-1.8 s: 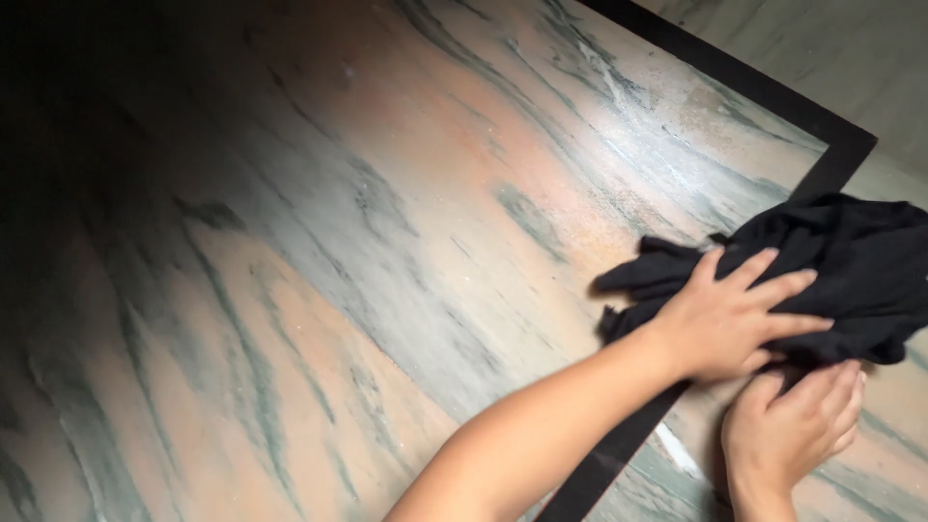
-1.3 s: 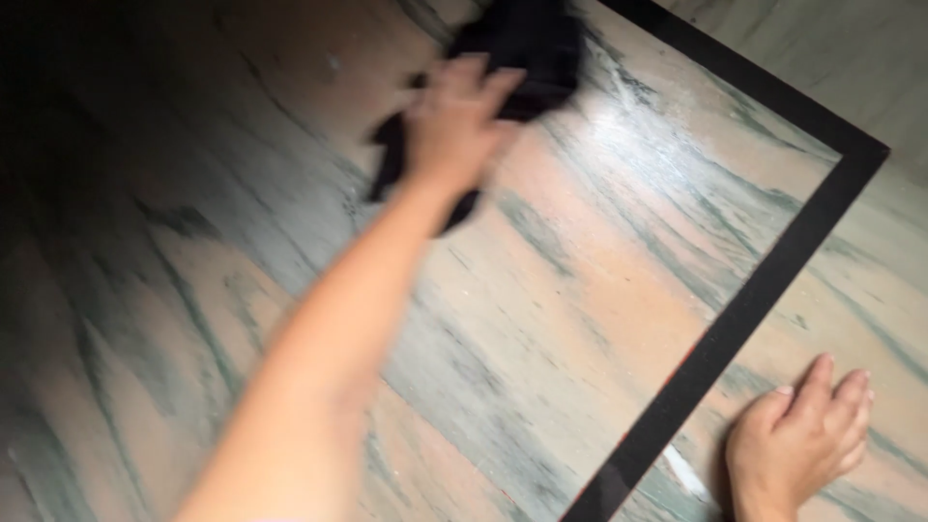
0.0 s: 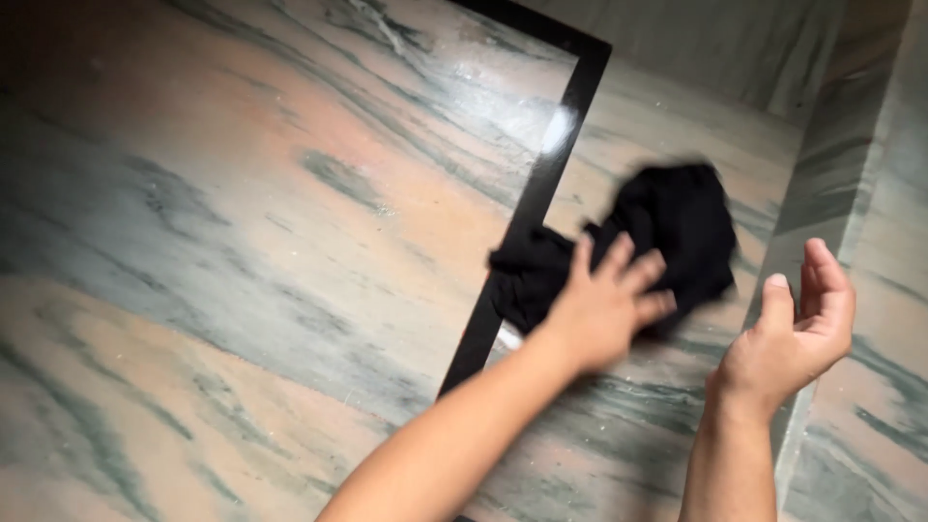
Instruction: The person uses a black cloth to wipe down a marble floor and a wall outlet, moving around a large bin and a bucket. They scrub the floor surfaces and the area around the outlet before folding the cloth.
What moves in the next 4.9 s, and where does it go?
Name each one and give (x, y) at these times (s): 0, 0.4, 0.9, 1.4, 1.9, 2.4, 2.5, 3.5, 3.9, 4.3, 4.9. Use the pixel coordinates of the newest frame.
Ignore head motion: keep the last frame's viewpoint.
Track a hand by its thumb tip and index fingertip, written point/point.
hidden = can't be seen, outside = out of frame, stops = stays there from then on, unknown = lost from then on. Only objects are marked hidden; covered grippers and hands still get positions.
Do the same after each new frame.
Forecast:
black cloth: (631, 254) (624, 375) (498, 73) (219, 310) (270, 223) (259, 221) (216, 212) outside (105, 345) (54, 494) (215, 234)
left hand: (635, 322)/(666, 303) (609, 432)/(658, 409) (512, 125)/(516, 69) (290, 342)/(250, 303) (308, 302)/(310, 241) (291, 286)/(289, 233) (245, 256)/(240, 207) outside (170, 389)/(147, 347) outside/(48, 497) (299, 259)/(275, 218)
right hand: (775, 283)/(808, 248) (720, 300)/(745, 263) (604, 269)/(622, 227) (401, 279)/(414, 229) (404, 281)/(416, 229) (390, 355)/(361, 297) (302, 425)/(282, 334) (221, 445)/(232, 359) (228, 448)/(246, 365) outside/(464, 510) outside/(565, 517)

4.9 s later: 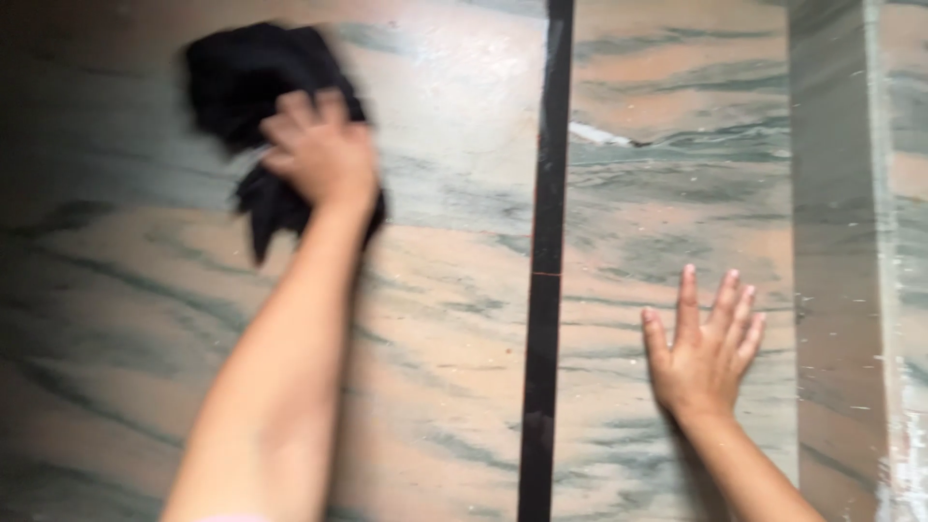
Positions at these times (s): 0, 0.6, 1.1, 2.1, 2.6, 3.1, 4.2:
black cloth: (283, 123) (560, 266) (306, 143) (586, 428) (443, 312) (676, 351) (364, 190)
left hand: (364, 132)/(331, 95) (542, 341)/(574, 298) (361, 171)/(333, 122) (573, 495)/(619, 481) (453, 373)/(475, 317) (673, 442)/(730, 409) (390, 246)/(380, 193)
right hand: (651, 311)/(694, 264) (683, 316)/(719, 281) (679, 310)/(708, 269) (661, 395)/(677, 357) (450, 285)/(448, 247) (751, 381)/(754, 348) (533, 309)/(566, 262)

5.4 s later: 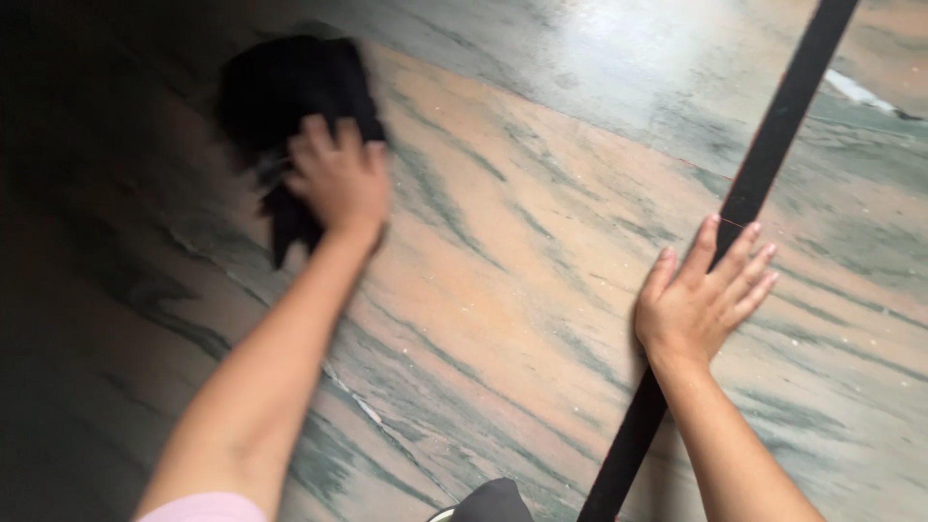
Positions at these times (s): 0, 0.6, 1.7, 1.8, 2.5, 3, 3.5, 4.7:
black cloth: (302, 130) (656, 441) (808, 188) (803, 186) (784, 488) (637, 520) (321, 331) (397, 185)
left hand: (377, 152)/(346, 127) (621, 519)/(679, 495) (776, 239)/(819, 198) (777, 241)/(816, 203) outside/(784, 521) outside (356, 358)/(327, 318) (431, 189)/(412, 153)
right hand: (671, 255)/(718, 216) (837, 413)/(849, 395) (817, 160)/(826, 127) (815, 160)/(822, 130) (816, 485)/(839, 455) outside/(701, 512) (553, 466)/(552, 383) (526, 419)/(523, 366)

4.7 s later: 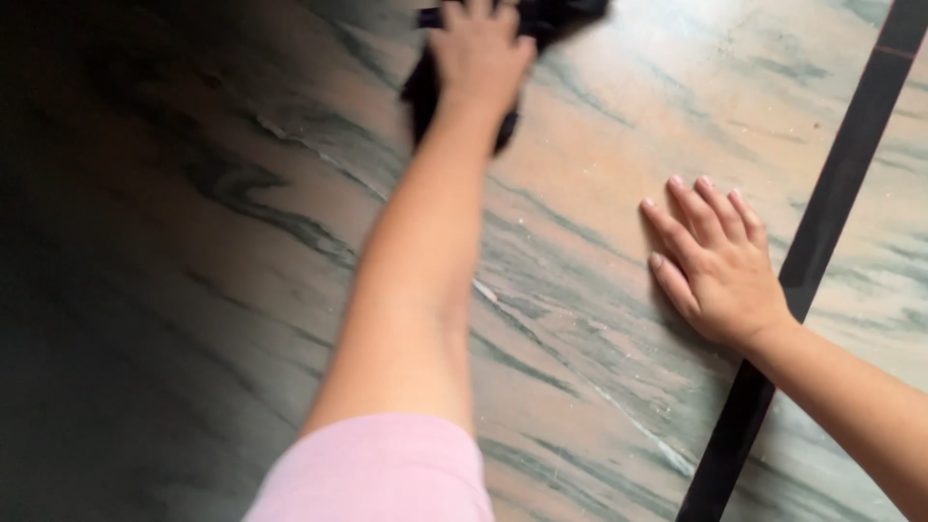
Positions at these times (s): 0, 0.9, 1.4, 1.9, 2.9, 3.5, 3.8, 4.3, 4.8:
black cloth: (486, 43) (393, 324) (552, 264) (151, 335) (438, 192) (747, 446) (536, 382) (863, 254) outside
left hand: (525, 43)/(504, 3) (475, 352)/(440, 319) (571, 344)/(571, 279) (172, 368)/(144, 372) (527, 209)/(497, 175) outside/(741, 502) (532, 494)/(531, 441) (868, 369)/(877, 328) outside
right hand: (657, 259)/(652, 199) (645, 254)/(642, 198) (666, 258)/(683, 216) (683, 244)/(686, 213) (664, 253)/(674, 225) (776, 479)/(838, 452) (522, 427)/(542, 366) (908, 285)/outside outside

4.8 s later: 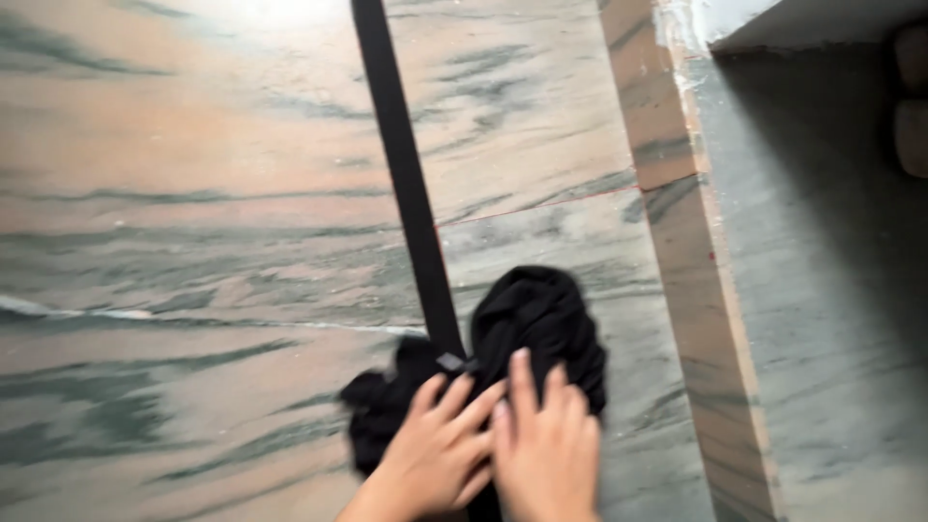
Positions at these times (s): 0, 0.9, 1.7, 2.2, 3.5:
black cloth: (486, 374) (496, 246) (550, 388) (210, 285) (316, 379)
left hand: (491, 466)/(497, 425) (521, 334)/(522, 292) (527, 429)/(559, 405) (274, 348)/(245, 295) (399, 421)/(383, 363)
right hand: (496, 404)/(516, 343) (522, 273)/(532, 220) (627, 431)/(632, 383) (662, 335)/(647, 282) (665, 301)/(654, 278)

